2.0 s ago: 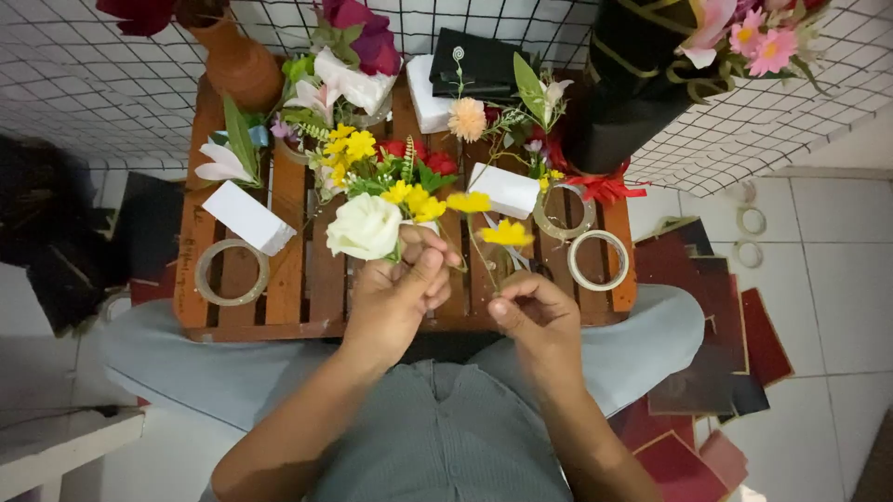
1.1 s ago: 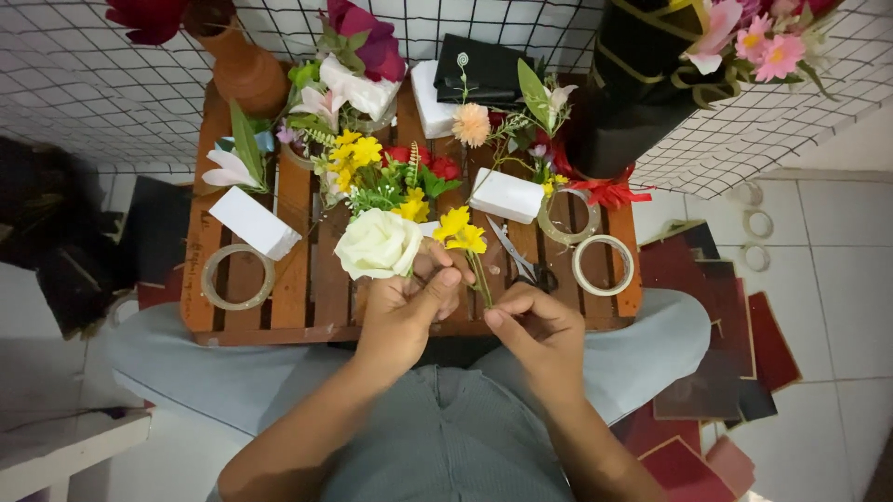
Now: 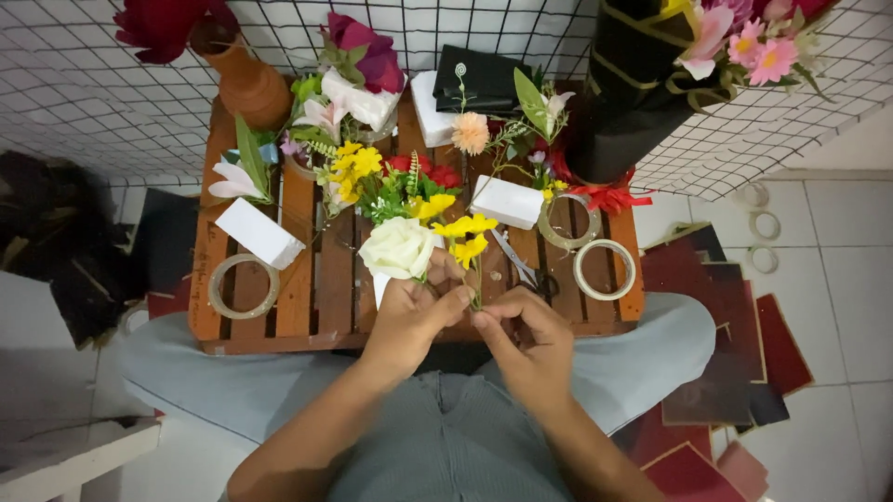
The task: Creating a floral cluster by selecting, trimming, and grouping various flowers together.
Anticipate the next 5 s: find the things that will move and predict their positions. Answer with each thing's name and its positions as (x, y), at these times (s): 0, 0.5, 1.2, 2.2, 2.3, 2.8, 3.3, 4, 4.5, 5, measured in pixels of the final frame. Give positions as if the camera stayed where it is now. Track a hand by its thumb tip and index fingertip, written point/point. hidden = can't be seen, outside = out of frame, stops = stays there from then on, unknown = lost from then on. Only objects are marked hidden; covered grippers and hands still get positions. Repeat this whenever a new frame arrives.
white rose with green sprig: (399, 248) (397, 249) (411, 256) (419, 288) (420, 285) (431, 273) (429, 279) (425, 266) (430, 265) (421, 261)
yellow flower sprig: (466, 238) (457, 230) (459, 250) (470, 247) (471, 246) (500, 250) (495, 238) (491, 240) (487, 239) (480, 234)
left hand: (466, 293)/(458, 277) (466, 289)/(457, 271) (465, 302)/(466, 291) (480, 313)/(464, 272) (488, 315)/(477, 290) (477, 297)/(469, 275) (466, 291)/(460, 272) (474, 296)/(469, 293) (475, 294)/(469, 288) (463, 284)/(460, 280)
right hand: (480, 308)/(479, 316) (474, 307)/(473, 323) (472, 318)/(477, 341) (491, 281)/(480, 280) (484, 285)/(476, 284) (476, 291)/(477, 291) (487, 268)/(486, 270) (496, 261)/(491, 267) (493, 258)/(490, 263) (555, 212)/(560, 204)

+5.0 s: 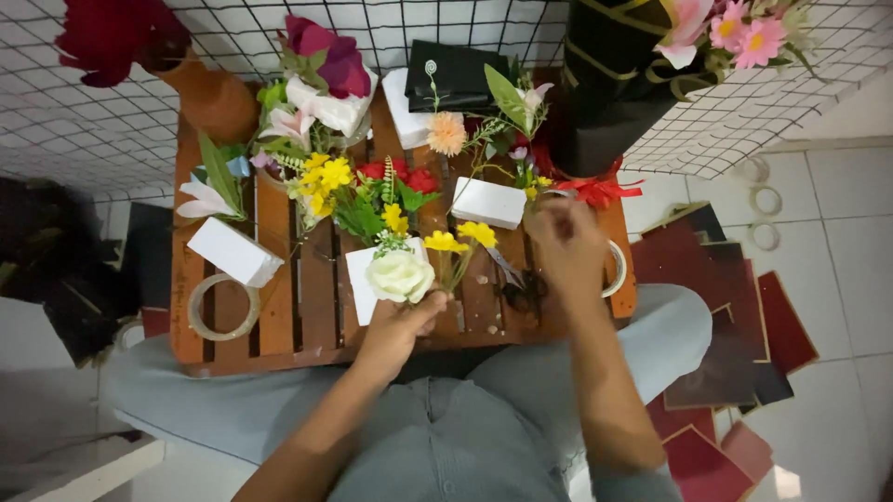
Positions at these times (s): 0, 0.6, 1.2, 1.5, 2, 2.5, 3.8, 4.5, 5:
white rose with green sprig: (399, 275) (388, 274) (370, 294) (377, 301) (382, 307) (384, 309) (394, 299) (373, 297) (357, 284)
yellow flower sprig: (459, 243) (454, 241) (438, 257) (444, 258) (440, 261) (438, 264) (447, 257) (458, 253) (450, 246)
yellow flower sprig: (537, 187) (536, 187) (599, 227) (513, 263) (496, 253) (496, 248) (502, 241) (496, 250) (487, 255)
left hand: (443, 297)/(441, 291) (435, 294)/(427, 281) (422, 307)/(411, 289) (420, 311)/(392, 269) (421, 316)/(397, 273) (419, 315)/(398, 272) (427, 305)/(419, 277) (438, 306)/(426, 296) (422, 292)/(420, 289)
right hand: (537, 214)/(542, 206) (529, 217)/(537, 215) (546, 249)/(543, 244) (455, 280)/(456, 278) (446, 272)/(450, 277) (445, 272)/(455, 273) (455, 269)/(457, 273) (431, 292)/(444, 303) (419, 284)/(433, 302)

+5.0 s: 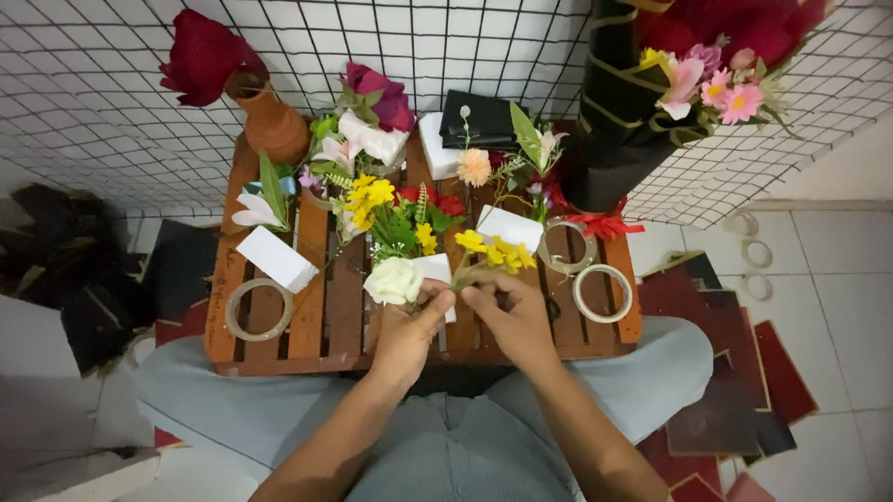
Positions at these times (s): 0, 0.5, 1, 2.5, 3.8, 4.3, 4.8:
white rose with green sprig: (393, 282) (298, 275) (297, 273) (370, 283) (379, 284) stops
yellow flower sprig: (481, 250) (345, 220) (344, 224) (444, 233) (448, 233) (450, 233) (460, 233)
yellow flower sprig: (515, 257) (361, 213) (363, 215) (503, 198) (502, 198) (500, 202) (496, 213)
left hand: (452, 292)/(449, 291) (355, 278)/(353, 266) (355, 280)/(356, 271) (422, 294)/(426, 286) (426, 294)/(431, 287) stops
right hand: (456, 277)/(466, 295) (479, 296)/(478, 277) (451, 257)/(446, 249) (458, 249)/(461, 248) (461, 252)/(472, 256) (462, 254)/(479, 256) (450, 268)/(456, 265)

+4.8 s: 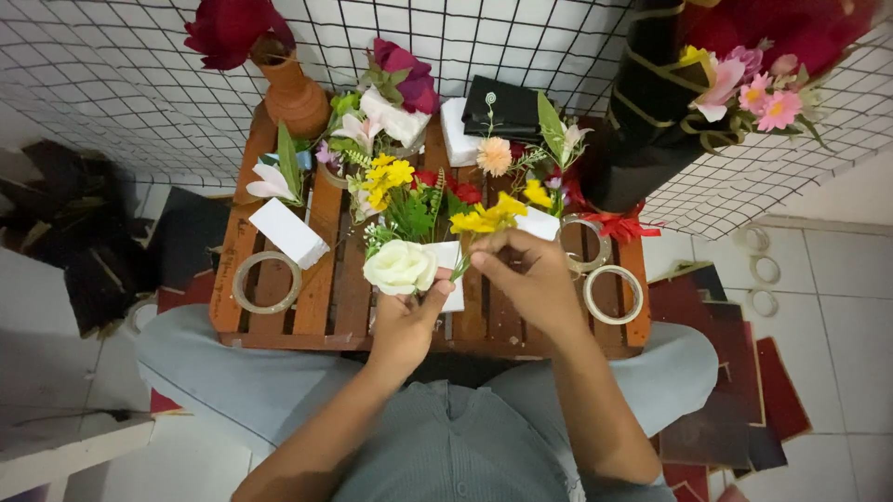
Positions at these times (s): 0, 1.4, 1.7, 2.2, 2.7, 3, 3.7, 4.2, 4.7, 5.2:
white rose with green sprig: (400, 266) (377, 248) (370, 243) (358, 213) (353, 224) (360, 221) stops
yellow flower sprig: (481, 220) (476, 218) (486, 230) (528, 226) (490, 211) (489, 224) (479, 236) stops
white foam block with red roses and yellow flowers: (423, 220) (425, 232) (421, 227) (420, 221) (412, 232) (419, 236) (422, 241) stops
left hand: (448, 280)/(449, 273) (413, 263)/(400, 268) (427, 286)/(406, 263) (402, 262)/(393, 252) (387, 233)/(396, 231) (382, 236)/(395, 234) (397, 264)/(392, 229) (403, 296)/(366, 235) (381, 245)/(372, 227) (397, 256)/(360, 246)
right hand: (469, 255)/(475, 253) (446, 260)/(447, 256) (448, 265)/(445, 261) (482, 250)/(482, 243) (453, 235)/(464, 242) (461, 234)/(470, 230) (457, 236)/(471, 217) (454, 232)/(467, 212) (453, 240)/(465, 219) (455, 242)/(466, 219)

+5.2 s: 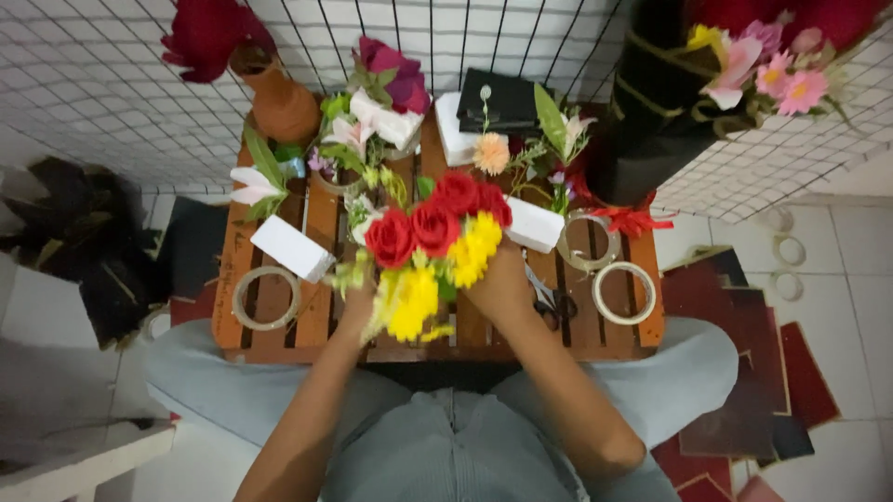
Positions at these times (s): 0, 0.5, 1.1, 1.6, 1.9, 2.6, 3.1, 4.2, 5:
white rose with green sprig: (363, 229) (365, 227) (360, 221) (363, 221) (371, 224) (366, 218) (385, 207) (394, 214) (390, 217)
yellow flower sprig: (474, 247) (480, 246) (482, 245) (480, 234) (479, 248) (480, 243) (481, 167) (484, 182) (482, 192)
white foam block with red roses and yellow flowers: (423, 251) (425, 254) (422, 236) (423, 238) (428, 254) (427, 240) (441, 200) (435, 201) (435, 204)
left hand: (398, 264)/(360, 254) (394, 286)/(365, 263) (369, 246)/(392, 237) (393, 222)/(404, 224) (417, 237)/(405, 229) (423, 237)/(403, 227) (440, 242)/(415, 232) (435, 250)/(412, 228) (437, 259)/(413, 231)
right hand: (454, 252)/(464, 228) (449, 258)/(458, 235) (454, 259)/(461, 236) (457, 252)/(457, 234) (460, 255)/(461, 234) (461, 255)/(480, 217) (445, 246)/(444, 234) (442, 224)/(448, 229) (440, 223)/(447, 229)

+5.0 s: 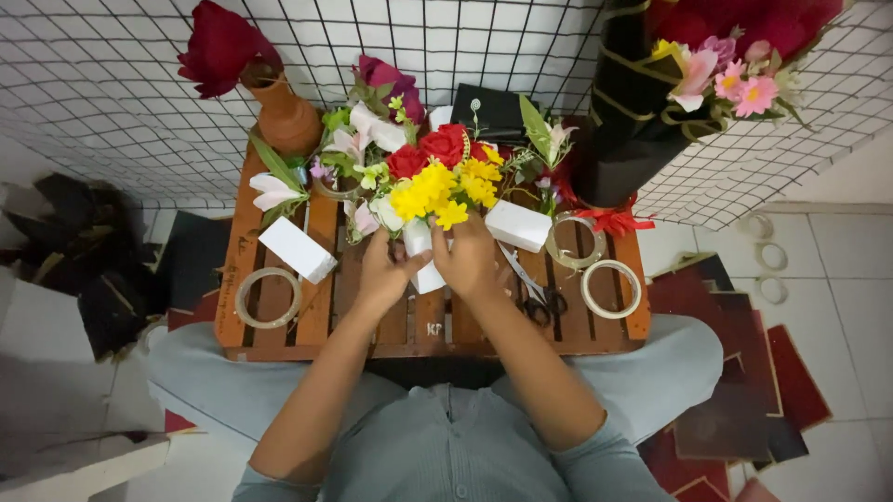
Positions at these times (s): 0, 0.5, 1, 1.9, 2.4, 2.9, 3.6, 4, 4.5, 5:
white rose with green sprig: (386, 212) (385, 213) hidden hidden hidden hidden (364, 212) (349, 218) (418, 327) (510, 313)
yellow flower sprig: (472, 187) (470, 193) (471, 197) (470, 208) (470, 214) (470, 220) (473, 228) stops
white foam block with red roses and yellow flowers: (428, 199) (426, 201) (425, 204) (423, 211) (423, 215) (424, 218) (424, 225) stops
left hand: (431, 250)/(408, 226) (428, 254)/(403, 222) (426, 255)/(404, 222) (426, 258)/(410, 224) (423, 263)/(409, 225) (409, 272)/(403, 232) (405, 248)/(394, 213) (360, 263)/(353, 241) (396, 347)/(416, 330) (492, 313)/(509, 296)
right hand: (433, 216)/(440, 223) (431, 220)/(438, 223) (428, 227)/(441, 229) (434, 240)/(431, 243) (417, 239)/(428, 252) (416, 255)/(426, 268) (460, 264)/(472, 251) (481, 270)/(492, 242) (564, 258)/(561, 254) (539, 313)/(548, 258)

